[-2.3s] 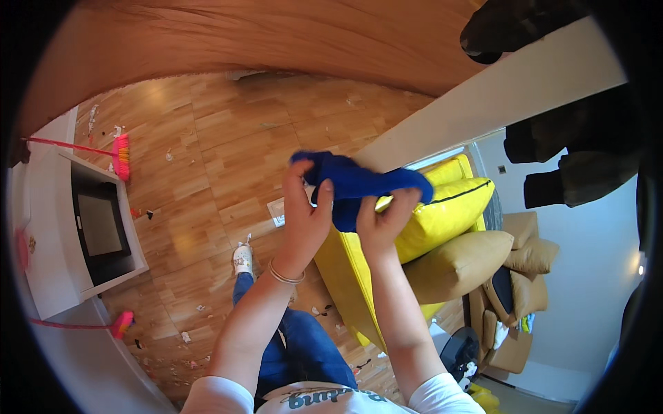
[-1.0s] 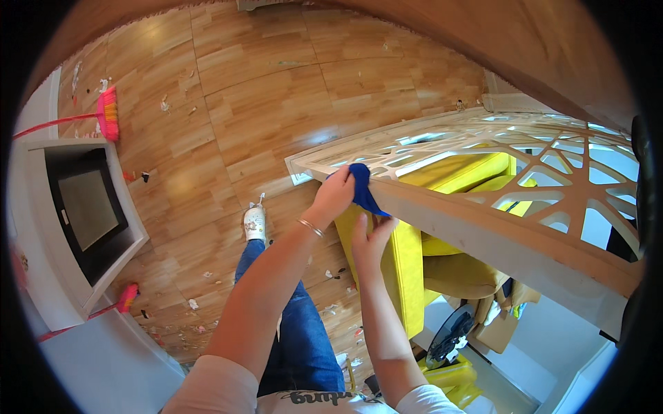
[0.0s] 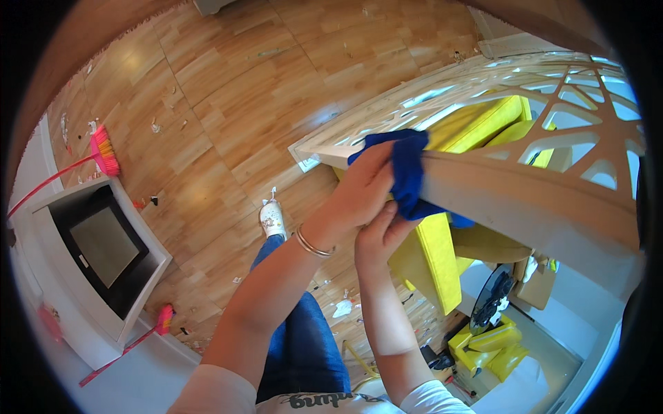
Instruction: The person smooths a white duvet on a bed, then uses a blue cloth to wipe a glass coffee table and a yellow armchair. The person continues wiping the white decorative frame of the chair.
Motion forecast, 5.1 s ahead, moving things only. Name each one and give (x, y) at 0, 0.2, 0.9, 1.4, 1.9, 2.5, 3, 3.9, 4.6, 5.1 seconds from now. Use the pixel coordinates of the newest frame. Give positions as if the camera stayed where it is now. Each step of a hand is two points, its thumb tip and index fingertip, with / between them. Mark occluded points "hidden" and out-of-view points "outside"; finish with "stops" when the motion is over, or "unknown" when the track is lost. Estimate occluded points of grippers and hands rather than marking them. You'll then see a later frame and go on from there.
blue cloth: (407, 171) (391, 165) (374, 150) (366, 144) (391, 146) (429, 128) (419, 120) (390, 124) (371, 138) (365, 138)
left hand: (392, 160)/(406, 145) (385, 158)/(398, 146) (366, 168)/(389, 157) (354, 162)/(388, 154) (399, 148)/(426, 151) (413, 125)/(438, 117) (419, 115)/(426, 118) (383, 127)/(399, 133) (369, 139)/(381, 146) (370, 144)/(377, 145)
right hand: (387, 200)/(414, 181) (378, 189)/(394, 173) (340, 190)/(353, 191) (310, 188)/(320, 197) (331, 147)/(350, 165) (423, 128)/(442, 140) (394, 117)/(416, 128) (363, 116)/(384, 118) (337, 125)/(339, 128) (332, 141)/(341, 147)

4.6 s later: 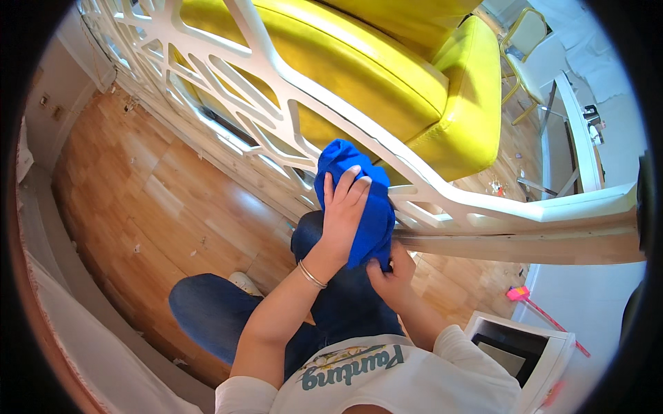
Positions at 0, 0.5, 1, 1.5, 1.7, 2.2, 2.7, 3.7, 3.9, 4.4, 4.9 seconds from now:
blue cloth: (365, 202) (380, 215) (379, 203) (411, 238) (408, 237) (421, 245) (459, 230) (444, 222) (459, 225) (443, 230) (505, 213)
left hand: (367, 202)/(373, 181) (393, 208)/(390, 196) (393, 217)/(394, 194) (415, 249)/(421, 215) (420, 248)/(422, 212) (452, 257)/(445, 221) (467, 258)/(482, 237) (463, 253)/(466, 222) (469, 257)/(474, 227) (443, 252)/(447, 227) (528, 238)/(537, 194)
right hand: (372, 257)/(376, 254) (403, 258)/(407, 243) (384, 237)/(414, 210) (416, 277)/(421, 279) (419, 277)/(426, 278) (409, 287)/(454, 272) (501, 249)/(513, 231) (455, 266)/(478, 241) (451, 280)/(488, 257) (433, 277)/(472, 262) (472, 277)/(522, 249)

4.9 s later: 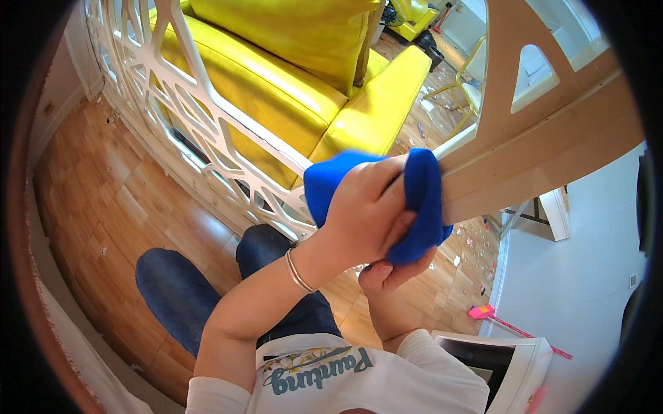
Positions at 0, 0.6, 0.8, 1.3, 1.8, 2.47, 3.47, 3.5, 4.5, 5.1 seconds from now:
blue cloth: (388, 197) (323, 227) (317, 231) (292, 231) (286, 199) (316, 227) (284, 206) (279, 206) (240, 200) (261, 212)
left hand: (410, 215)/(412, 172) (339, 251)/(336, 232) (338, 258)/(334, 234) (298, 236)/(297, 218) (288, 216)/(286, 196) (330, 241)/(338, 225) (293, 218)/(291, 193) (287, 219)/(286, 193) (237, 199)/(230, 182) (268, 214)/(257, 201)
right hand: (370, 263)/(423, 235) (324, 276)/(349, 253) (326, 278)/(350, 257) (282, 262)/(298, 230) (274, 243)/(295, 217) (303, 269)/(323, 253) (286, 263)/(302, 238) (284, 262)/(299, 236) (266, 231)/(270, 206) (270, 233)/(281, 205)

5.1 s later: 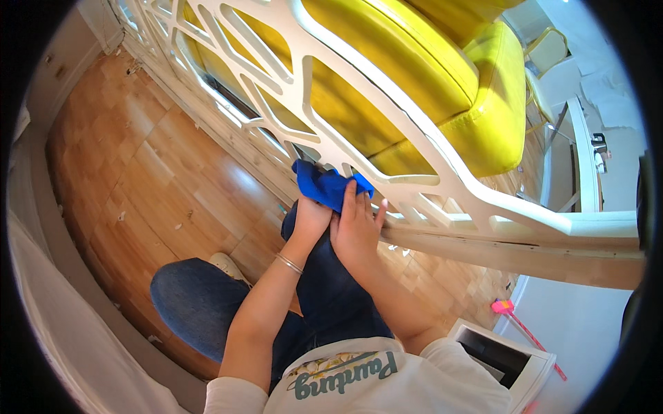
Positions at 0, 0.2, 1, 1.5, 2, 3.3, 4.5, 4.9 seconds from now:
blue cloth: (327, 185) (336, 193) (363, 217) (360, 212) (332, 186) (328, 183) (301, 172) (293, 164)
left hand: (335, 188)/(322, 170) (349, 198)/(340, 181) (367, 237)/(374, 213) (360, 211)/(355, 192) (327, 194)/(328, 185) (326, 166)/(331, 165) (291, 173)/(294, 167) (283, 168)/(281, 164)
right hand: (337, 212)/(357, 181) (349, 224)/(360, 196) (381, 271)/(386, 261) (356, 240)/(368, 217) (327, 205)/(344, 174) (324, 198)/(327, 193) (282, 177)/(286, 173) (277, 172)/(282, 168)

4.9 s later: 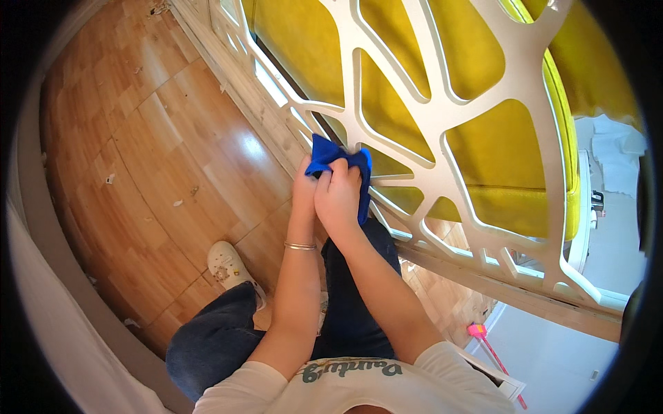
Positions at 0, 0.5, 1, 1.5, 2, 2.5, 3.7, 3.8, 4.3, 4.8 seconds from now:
blue cloth: (342, 166) (382, 172) (409, 181) (436, 136) (410, 144) (405, 98) (340, 98) (335, 93) (325, 153) (323, 123)
left hand: (327, 167)/(324, 161) (419, 177)/(423, 153) (394, 173)/(380, 163) (405, 148)/(387, 146) (365, 115)/(358, 102) (391, 79)/(393, 56) (364, 81)/(350, 63) (367, 82)/(358, 69) (356, 163)/(359, 157) (343, 130)/(335, 116)
right hand: (325, 172)/(330, 168) (402, 225)/(411, 218) (439, 222)/(450, 212) (426, 144)/(459, 118) (397, 182)/(412, 149) (399, 142)/(409, 97) (374, 189)/(389, 156) (378, 182)/(394, 148) (355, 183)/(366, 156) (341, 173)/(346, 161)

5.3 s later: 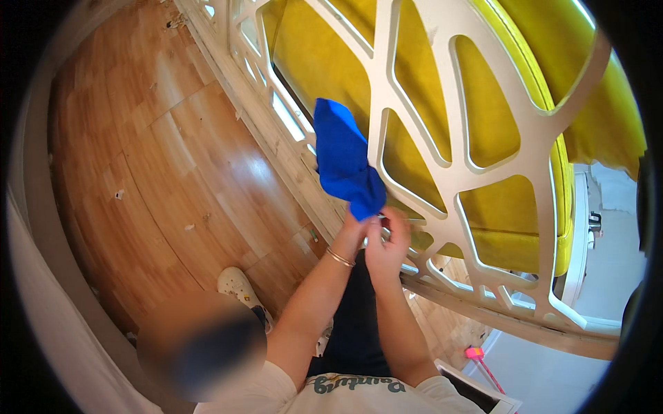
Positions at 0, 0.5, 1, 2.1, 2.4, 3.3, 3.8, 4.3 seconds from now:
blue cloth: (345, 162) (333, 138) (361, 179) (362, 198) (370, 210) (371, 199) (384, 215) (371, 221)
left hand: (366, 189)/(364, 182) (334, 130)/(339, 127) (375, 177)/(374, 173) (373, 214)/(368, 196) (385, 211)/(372, 190) (380, 199)/(366, 190) (404, 229)/(407, 222) (386, 232)/(389, 218)
right hand: (377, 219)/(382, 207) (382, 229)/(384, 218) (393, 230)/(397, 220) (383, 234)/(382, 227) (392, 243)/(391, 237) (389, 250)/(386, 244) (394, 256)/(394, 249) (402, 259)/(400, 251)

